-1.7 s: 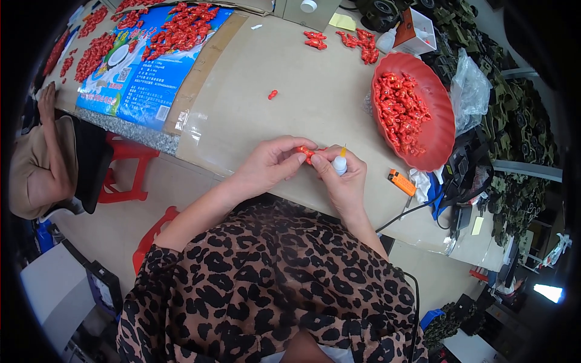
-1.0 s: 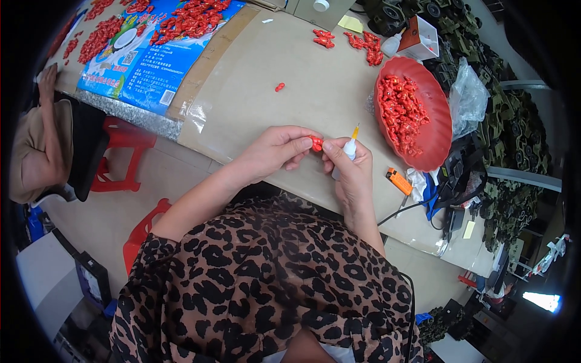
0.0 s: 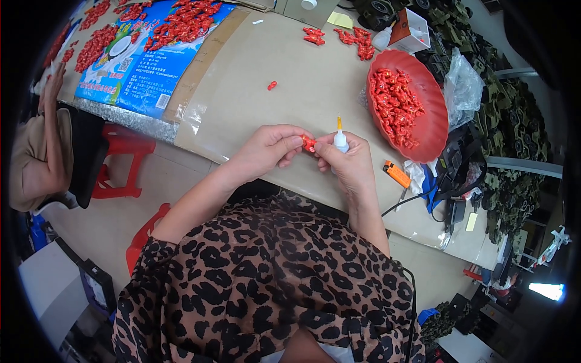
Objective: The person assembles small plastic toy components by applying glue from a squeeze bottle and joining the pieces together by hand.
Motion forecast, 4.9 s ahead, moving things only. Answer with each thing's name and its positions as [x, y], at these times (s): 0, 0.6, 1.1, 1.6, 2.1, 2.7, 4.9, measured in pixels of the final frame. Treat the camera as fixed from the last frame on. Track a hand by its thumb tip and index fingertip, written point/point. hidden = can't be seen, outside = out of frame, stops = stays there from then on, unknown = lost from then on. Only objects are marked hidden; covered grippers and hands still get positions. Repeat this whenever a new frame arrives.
white glue bottle with yellow nozzle: [340, 142] [340, 149] [336, 159] [334, 162] [335, 164] [334, 149] [328, 138]
red plastic toy assembly: [308, 143] [306, 147] [303, 153] [304, 154] [307, 152] [301, 143] [296, 135]
left hand: [303, 141]/[315, 144] [301, 151]/[312, 139] [300, 157]/[310, 146] [298, 159]/[310, 147] [299, 158]/[308, 145] [300, 152]/[307, 138] [297, 142]/[304, 135]
right hand: [317, 144]/[317, 144] [316, 150]/[316, 149] [313, 159]/[315, 157] [312, 161]/[315, 157] [312, 162]/[317, 152] [312, 150]/[311, 149] [308, 137]/[308, 142]

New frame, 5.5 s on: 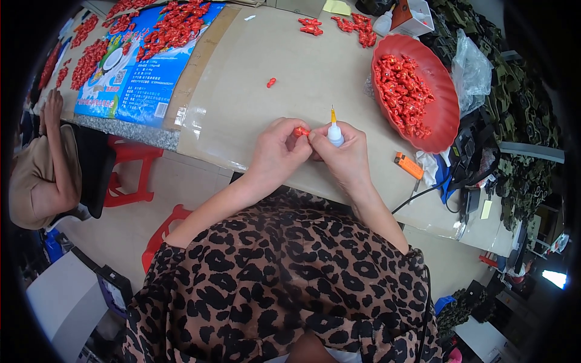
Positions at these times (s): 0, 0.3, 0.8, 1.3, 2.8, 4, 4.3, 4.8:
white glue bottle with yellow nozzle: [335, 133] [334, 134] [336, 133] [335, 136] [338, 131] [335, 124] [357, 118] [385, 138]
red plastic toy assembly: [301, 132] [301, 132] [302, 131] [301, 132] [304, 135] [302, 130] [301, 124] [346, 127]
right hand: [313, 134]/[313, 139] [314, 134]/[314, 139] [314, 134]/[314, 136] [313, 136]/[313, 139] [315, 137]/[317, 135] [313, 132]/[316, 134] [334, 119]/[334, 120] [370, 131]/[371, 132]

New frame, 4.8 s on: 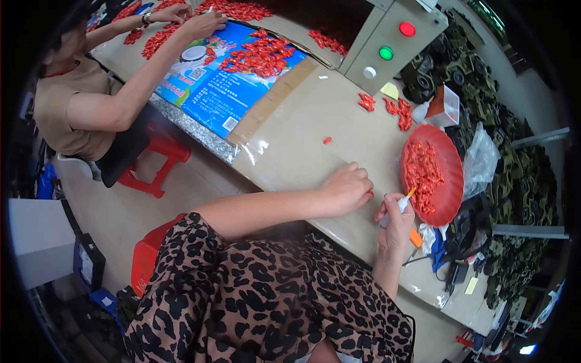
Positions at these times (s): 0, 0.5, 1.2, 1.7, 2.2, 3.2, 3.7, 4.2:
white glue bottle with yellow nozzle: [399, 206] [380, 191] [383, 189] [381, 187] [378, 193] [370, 197] stops
red plastic toy body: hidden hidden [329, 76] [335, 165] [336, 176] [331, 173] stops
left hand: [367, 199]/[366, 192] [322, 57]/[319, 56] [331, 84]/[331, 76] [340, 178]/[338, 161] [342, 187]/[340, 173] [336, 183]/[336, 167] stops
right hand: [389, 198]/[389, 199] [383, 190]/[384, 181] [388, 192]/[390, 182] [393, 186]/[387, 179] [378, 193]/[383, 185] [363, 197]/[375, 190] stops

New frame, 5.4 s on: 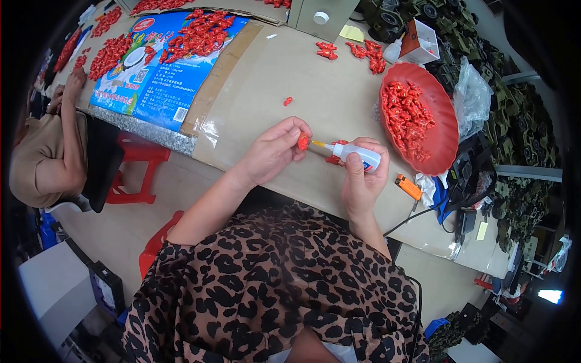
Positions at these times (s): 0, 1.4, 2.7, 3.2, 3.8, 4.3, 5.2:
white glue bottle with yellow nozzle: [357, 156] [355, 157] [352, 158] [355, 159] [350, 119] [299, 94] [363, 155]
red plastic toy body: [302, 141] [305, 140] [307, 136] [307, 135] [303, 142] [306, 148] [322, 150]
small red plastic toy limb: [288, 101] [288, 101] [288, 101] [288, 101] [288, 101] [306, 116] [339, 147]
left hand: [299, 128]/[308, 136] [298, 130]/[309, 135] [302, 136]/[308, 125] [303, 138]/[307, 124] [293, 135]/[304, 132] [295, 143]/[307, 141] [313, 147]/[323, 144]
right hand: [353, 156]/[361, 147] [350, 155]/[359, 149] [341, 158]/[356, 151] [348, 157]/[361, 150] [341, 127]/[348, 109] [284, 105]/[303, 97] [349, 146]/[346, 150]

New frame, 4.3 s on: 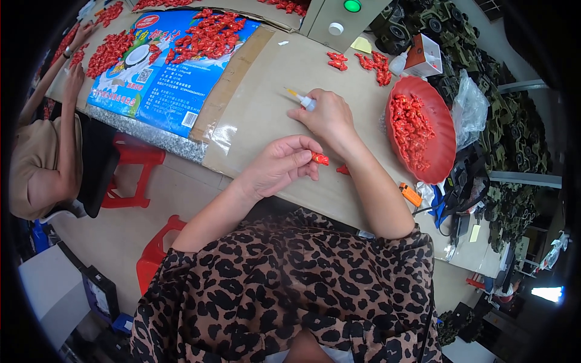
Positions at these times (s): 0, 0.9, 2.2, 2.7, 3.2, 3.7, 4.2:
white glue bottle with yellow nozzle: [309, 103] [372, 166] [365, 172] [361, 170] [364, 170] [361, 178] [360, 176]
red plastic toy body: [320, 159] [334, 161] [332, 164] [329, 163] [333, 165] [329, 166] [328, 165]
small red plastic toy limb: [320, 127] [351, 159] [340, 167] [336, 168] [340, 169] [336, 172] [335, 170]
left hand: [309, 154]/[320, 152] [326, 158]/[334, 154] [326, 162]/[334, 158] [327, 163]/[331, 160] [328, 162]/[336, 159] [329, 170]/[338, 162] [330, 171]/[338, 161]
right hand: [295, 114]/[312, 106] [359, 158]/[355, 161] [347, 167]/[344, 169] [340, 166]/[341, 168] [346, 166]/[342, 165] [341, 173]/[340, 171] [339, 171]/[338, 169]

